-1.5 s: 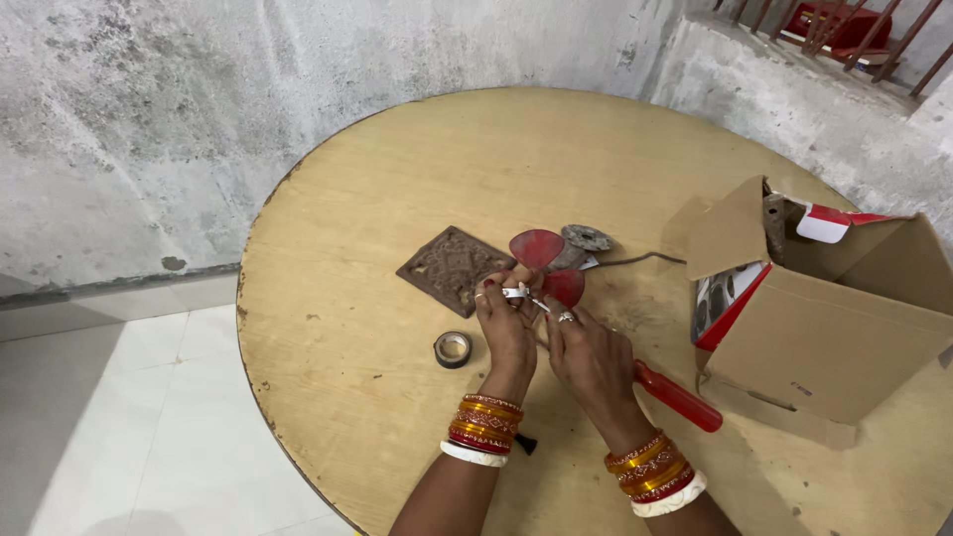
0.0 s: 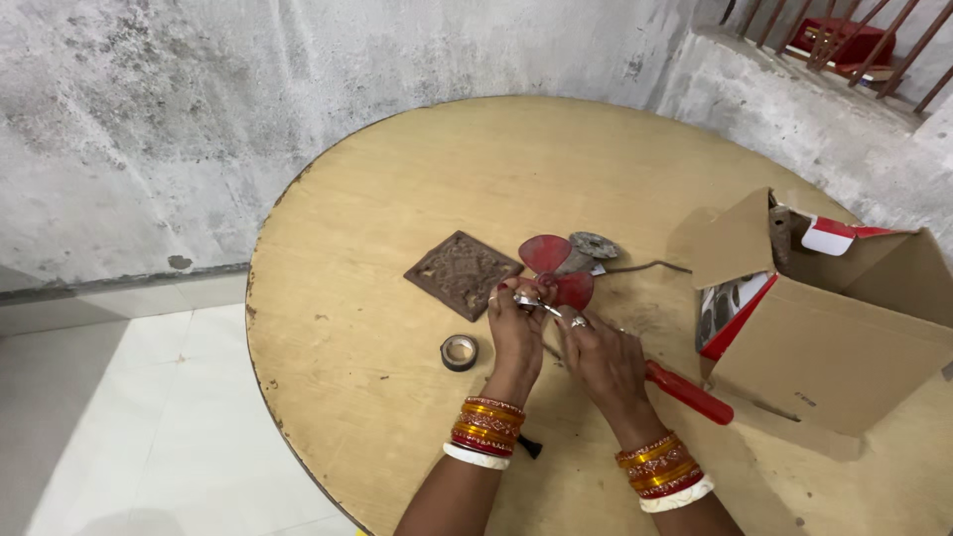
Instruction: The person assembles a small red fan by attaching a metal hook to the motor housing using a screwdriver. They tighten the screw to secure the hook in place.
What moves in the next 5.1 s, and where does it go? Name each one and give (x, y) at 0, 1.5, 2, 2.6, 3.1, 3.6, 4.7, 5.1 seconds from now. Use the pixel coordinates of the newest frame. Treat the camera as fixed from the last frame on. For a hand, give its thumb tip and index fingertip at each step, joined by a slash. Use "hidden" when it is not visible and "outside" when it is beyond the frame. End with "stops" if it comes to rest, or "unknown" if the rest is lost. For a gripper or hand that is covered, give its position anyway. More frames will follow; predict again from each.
red-handled screwdriver: (666, 381) (681, 392) (695, 399) (673, 383) (658, 375) (660, 368) (664, 366) (666, 363)
bent metal hook: (526, 299) (568, 310) (585, 305) (565, 302) (542, 304) (532, 305) (523, 304) (521, 307)
left hand: (507, 287)/(519, 286) (545, 286)/(566, 290) (574, 307)/(578, 283) (546, 285)/(585, 283) (524, 281)/(559, 290) (518, 274)/(524, 305) (513, 280)/(521, 311) (509, 282)/(521, 299)
right hand: (564, 322)/(563, 311) (581, 322)/(574, 303) (599, 310)/(593, 314) (580, 321)/(578, 305) (563, 326)/(557, 310) (554, 331)/(553, 315) stops

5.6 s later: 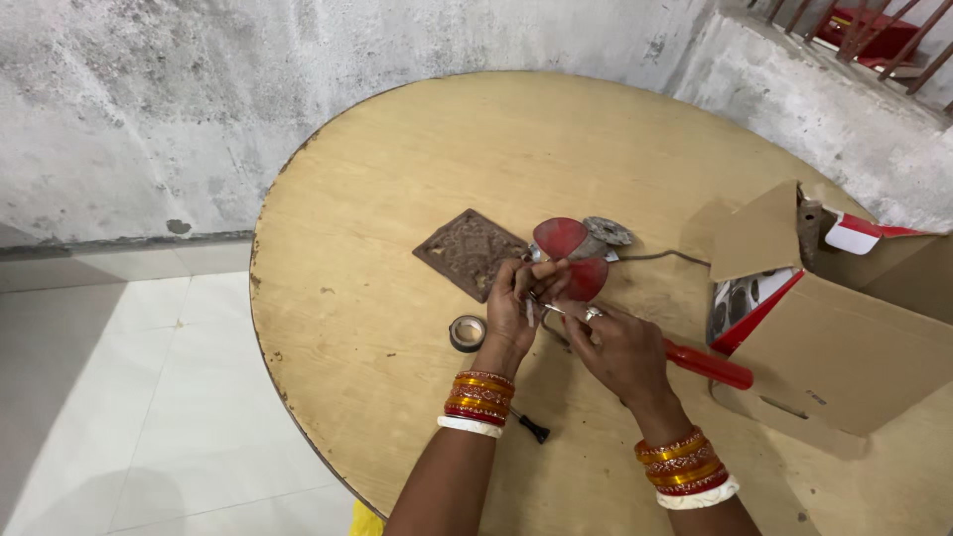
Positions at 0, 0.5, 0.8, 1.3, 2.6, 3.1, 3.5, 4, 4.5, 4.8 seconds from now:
red-handled screwdriver: (682, 356) (682, 358) (677, 363) (687, 352) (660, 381) (670, 379) (680, 378) (675, 371) (671, 366) (666, 354)
bent metal hook: (527, 293) (531, 289) (536, 284) (545, 290) (543, 296) (557, 280) (562, 281) (571, 300) (574, 307) (570, 311)
left hand: (514, 257)/(516, 293) (525, 263)/(541, 280) (530, 262)/(540, 296) (550, 269)/(554, 292) (535, 265)/(540, 294) (558, 269)/(588, 289) (571, 272)/(600, 273) (564, 277)/(577, 284) (573, 280)/(578, 296) (576, 280)/(573, 299)
right hand: (568, 321)/(563, 305) (563, 319)/(562, 301) (566, 320)/(563, 306) (572, 320)/(573, 324) (559, 326)/(558, 316) (571, 312)/(580, 309) (576, 314)/(591, 320) (577, 317)/(583, 322) stops

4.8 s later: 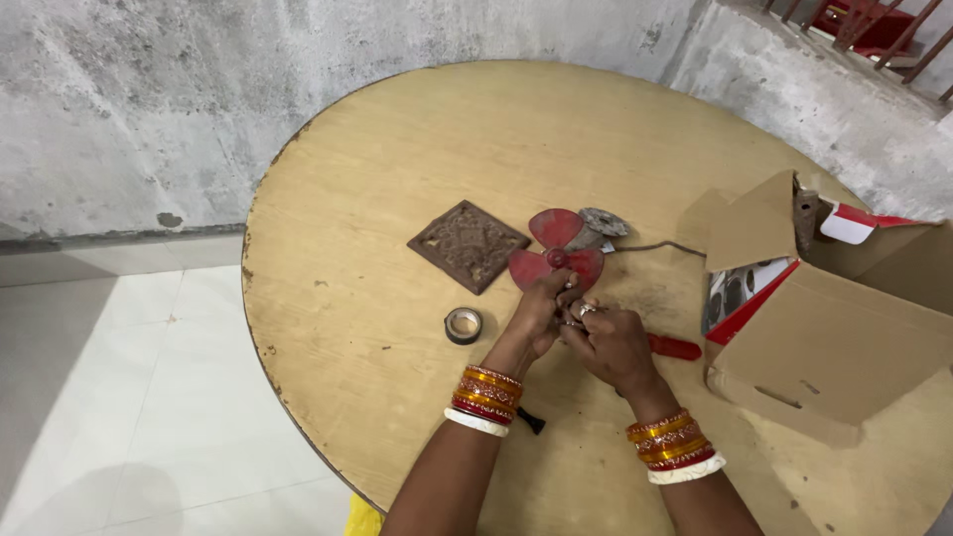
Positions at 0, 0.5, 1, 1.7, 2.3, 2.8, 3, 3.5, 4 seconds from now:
red-handled screwdriver: (660, 344) (674, 343) (676, 340) (681, 338) (682, 337) (690, 340) (688, 340) (667, 341) (660, 341)
bent metal hook: (564, 302) (565, 281) (545, 264) (545, 268) (547, 266) (550, 265) (563, 272) (555, 287) (533, 289)
left hand: (570, 272)/(568, 291) (562, 263)/(583, 269) (564, 264)/(585, 272) (565, 265)/(585, 274) (567, 265)/(594, 259) (565, 268)/(586, 259) (584, 280)/(595, 292) (551, 260)/(590, 253) (532, 266)/(558, 279)
right hand: (566, 327)/(571, 318) (576, 313)/(584, 303) (589, 314)/(585, 296) (592, 311)/(599, 302) (599, 307)/(601, 294) (593, 304)/(606, 277) (595, 300)/(598, 269) (570, 315)/(570, 290) (579, 304)/(570, 288)

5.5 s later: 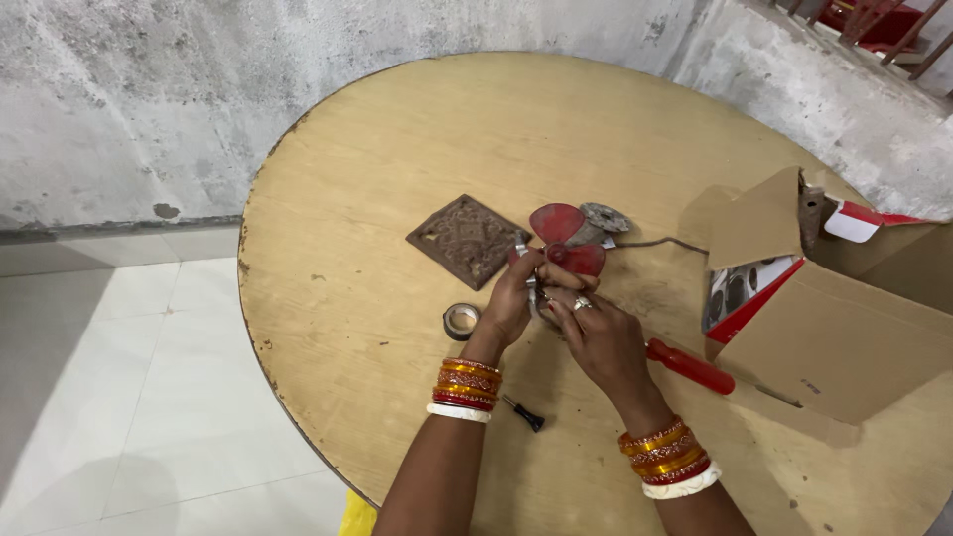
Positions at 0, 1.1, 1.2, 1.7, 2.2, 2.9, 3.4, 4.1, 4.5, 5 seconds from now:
red-handled screwdriver: (667, 356) (659, 373) (657, 375) (660, 369) (661, 374) (662, 359) (659, 378) (660, 376) (642, 387) (649, 381)
left hand: (539, 252)/(577, 272) (504, 236)/(531, 266) (513, 242)/(550, 265) (551, 256)/(592, 277) (533, 245)/(581, 256) (490, 241)/(543, 240) (491, 242)/(535, 241) (497, 248)/(517, 262) (491, 254)/(513, 267) (492, 254)/(520, 270)

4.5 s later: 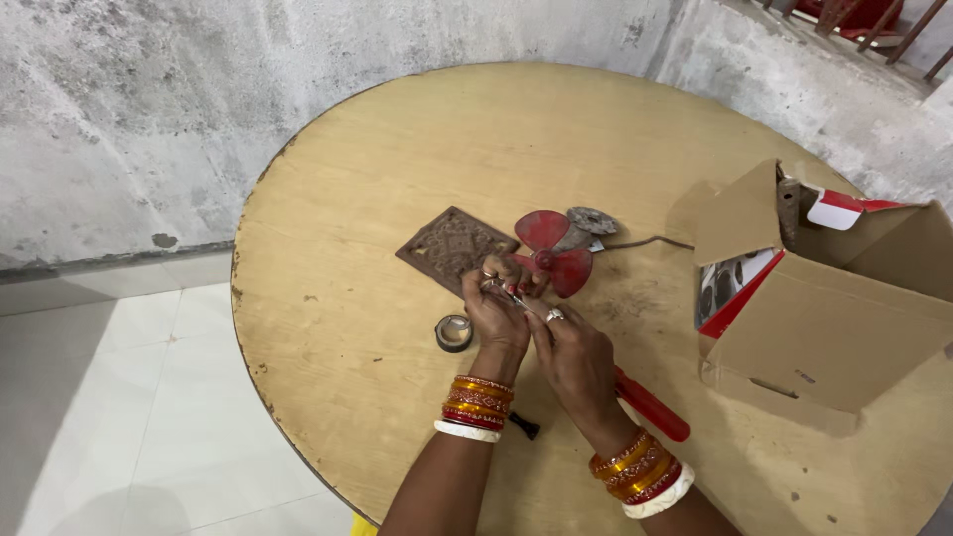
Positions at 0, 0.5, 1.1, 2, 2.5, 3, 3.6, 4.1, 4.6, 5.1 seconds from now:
red-handled screwdriver: (633, 393) (640, 387) (627, 400) (659, 372) (654, 379) (639, 389) (632, 392) (634, 398) (652, 394) (668, 390)
bent metal hook: (503, 292) (502, 294) (504, 294) (510, 294) (509, 292) (508, 299) (506, 297) (530, 299) (516, 297) (546, 292)
left hand: (478, 268)/(501, 279) (480, 267)/(508, 282) (482, 271)/(505, 289) (491, 264)/(504, 282) (500, 263)/(510, 282) (492, 270)/(503, 293) (486, 270)/(499, 294) (501, 276)/(519, 295) (494, 266)/(529, 250) (534, 272)/(554, 253)
right hand: (531, 318)/(529, 298) (534, 316)/(529, 294) (534, 317)/(534, 301) (545, 316)/(538, 298) (544, 316)/(539, 294) (534, 317)/(533, 297) (535, 317)/(531, 299) (552, 295)/(550, 278) (553, 309)/(555, 299) (578, 296)/(584, 301)

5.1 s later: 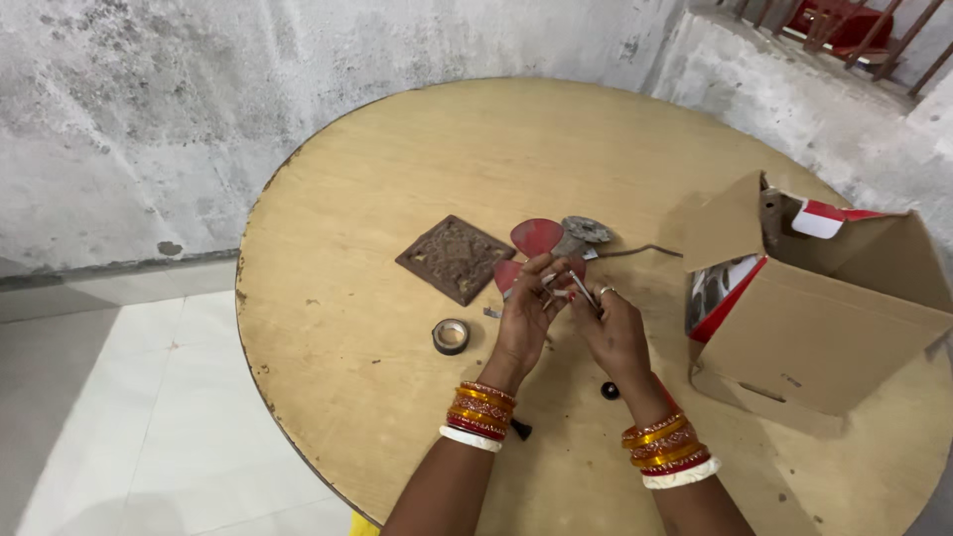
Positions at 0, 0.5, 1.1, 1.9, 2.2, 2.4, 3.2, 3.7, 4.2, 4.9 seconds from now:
red-handled screwdriver: (660, 387) (667, 390) (661, 384) (655, 379) (658, 382) (671, 387) (672, 385) (675, 386) (680, 387) (669, 382)
bent metal hook: (542, 293) (506, 296) (509, 303) (543, 295) (566, 293) (573, 285) (573, 280) (580, 282) (580, 280) (576, 272)
left hand: (531, 274)/(549, 256) (533, 284)/(555, 285) (545, 312)/(552, 305) (560, 325)/(557, 327) (554, 304)/(562, 301) (548, 300)/(563, 300) (553, 311)/(561, 297) (556, 303)/(561, 300) (554, 299)/(555, 296) (549, 291)/(552, 302)
right hand: (573, 297)/(578, 302) (577, 304)/(584, 314) (574, 319)/(568, 313) (546, 316)/(544, 299) (570, 299)/(564, 287) (593, 287)/(589, 274) (596, 286)/(590, 272) (601, 281)/(588, 272) (576, 304)/(575, 273) (575, 301)/(572, 278)

